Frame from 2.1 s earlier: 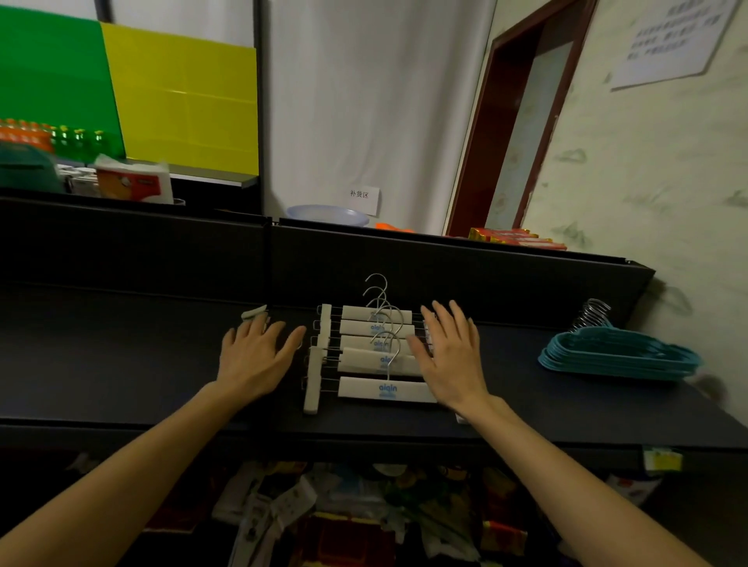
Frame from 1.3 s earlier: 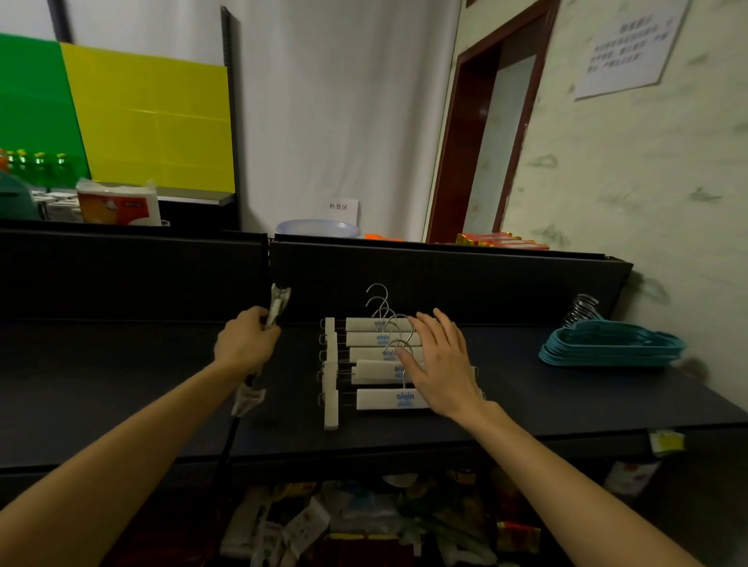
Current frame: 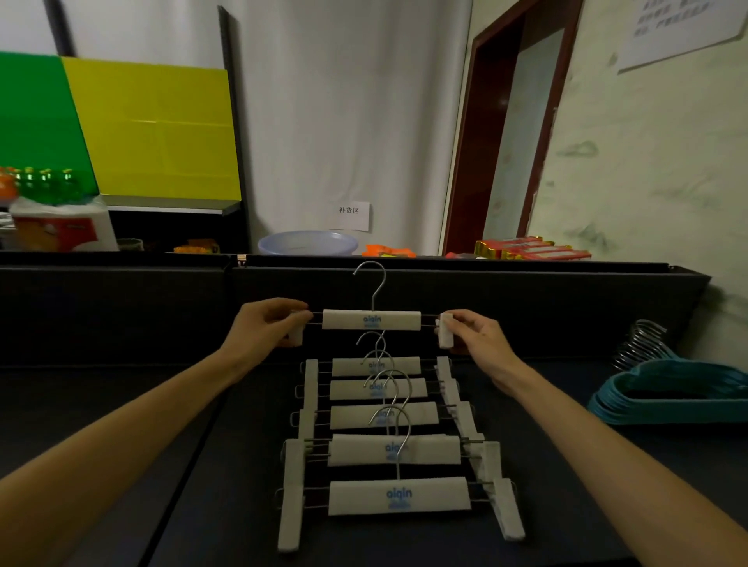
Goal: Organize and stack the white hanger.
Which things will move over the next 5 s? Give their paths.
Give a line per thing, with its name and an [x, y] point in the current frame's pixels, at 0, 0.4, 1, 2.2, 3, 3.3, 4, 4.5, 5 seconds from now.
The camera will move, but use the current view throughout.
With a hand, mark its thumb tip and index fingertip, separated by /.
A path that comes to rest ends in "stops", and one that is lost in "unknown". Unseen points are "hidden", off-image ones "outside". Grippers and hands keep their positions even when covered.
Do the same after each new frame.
white clip hanger: [372, 320] [382, 338] [382, 351] [374, 366] hidden hidden hidden hidden hidden
white clip hanger: hidden hidden hidden hidden outside outside outside outside [176, 416]
left hand: [303, 321]/[309, 304] [310, 339]/[318, 326] [310, 350]/[314, 343] [310, 382]/[303, 348] outside outside outside outside [156, 399]/[165, 349]
right hand: [450, 319]/[440, 315] [456, 340]/[446, 336] [456, 351]/[449, 349] [454, 361]/[462, 340] [10, 421]/[71, 351] outside outside outside [260, 475]/[290, 432]

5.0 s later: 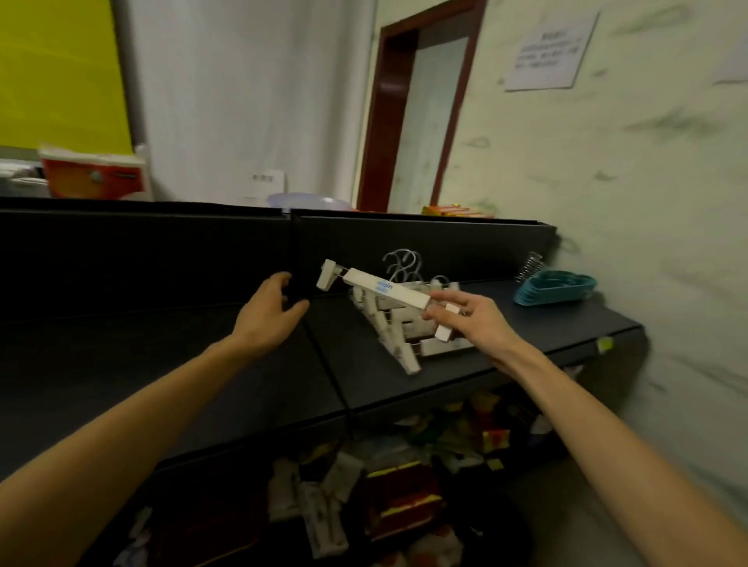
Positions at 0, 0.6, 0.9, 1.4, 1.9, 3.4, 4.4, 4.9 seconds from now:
white clip hanger: [386, 288] [437, 254] [429, 241] [441, 258] [443, 276] hidden hidden hidden
stack of white clip hangers: [411, 324] [411, 324] [411, 324] [411, 324] [411, 324] [438, 317] stops
left hand: [310, 302]/[293, 272] [377, 245]/[368, 233] [373, 233]/[371, 235] [388, 255]/[384, 254] [393, 273]/[381, 279] [433, 326]/[387, 302] [425, 327]/[387, 308] [421, 323]/[396, 303]
right hand: [434, 312]/[431, 296] [473, 257]/[463, 249] [462, 246]/[450, 240] [464, 267]/[453, 257] [456, 280]/[449, 275] [477, 314]/[468, 298] [473, 317]/[472, 303] [471, 314]/[471, 302]

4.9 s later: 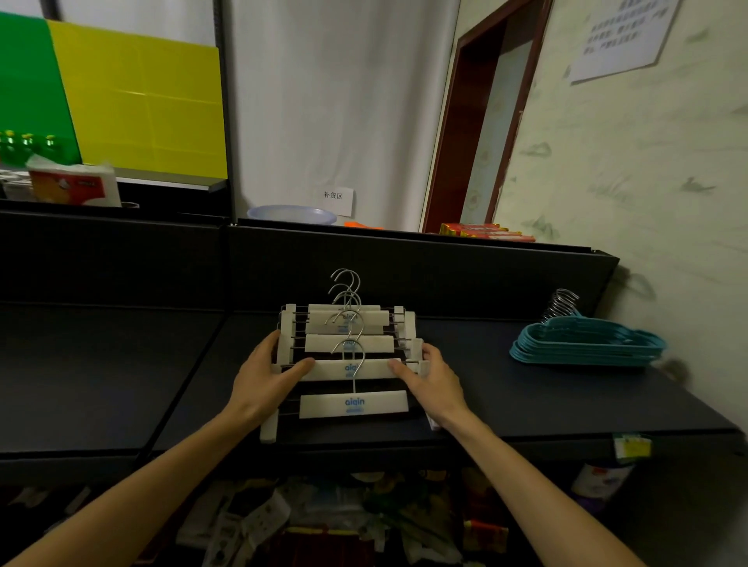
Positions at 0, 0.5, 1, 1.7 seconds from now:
left hand: [309, 360]/[292, 331] [298, 355]/[273, 328] [303, 343]/[283, 321] [312, 361]/[296, 318]
right hand: [391, 360]/[416, 344] [415, 351]/[433, 341] [411, 347]/[424, 333] [437, 350]/[454, 338]

